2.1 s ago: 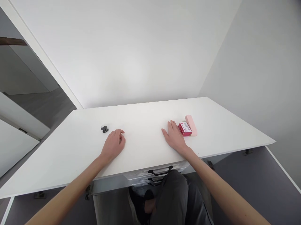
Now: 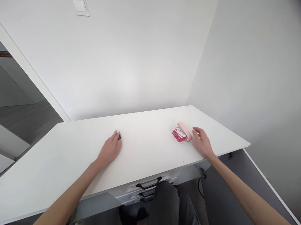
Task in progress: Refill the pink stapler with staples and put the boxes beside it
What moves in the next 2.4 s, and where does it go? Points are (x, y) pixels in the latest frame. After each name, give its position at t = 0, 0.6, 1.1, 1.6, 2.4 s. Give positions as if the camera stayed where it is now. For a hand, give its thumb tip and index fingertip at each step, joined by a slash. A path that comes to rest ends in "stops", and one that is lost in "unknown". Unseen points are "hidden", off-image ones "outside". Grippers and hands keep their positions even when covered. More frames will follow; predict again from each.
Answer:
black binder clips: (119, 136) (174, 126) stops
left hand: (121, 141)/(120, 133) (175, 120)/(175, 121) (171, 120)/(173, 126) (153, 126)/(154, 127) (104, 147)/(102, 139)
right hand: (194, 130)/(193, 127) (188, 128)/(184, 128) (188, 128)/(183, 129) (189, 128)/(184, 129) (157, 155)/(151, 146)

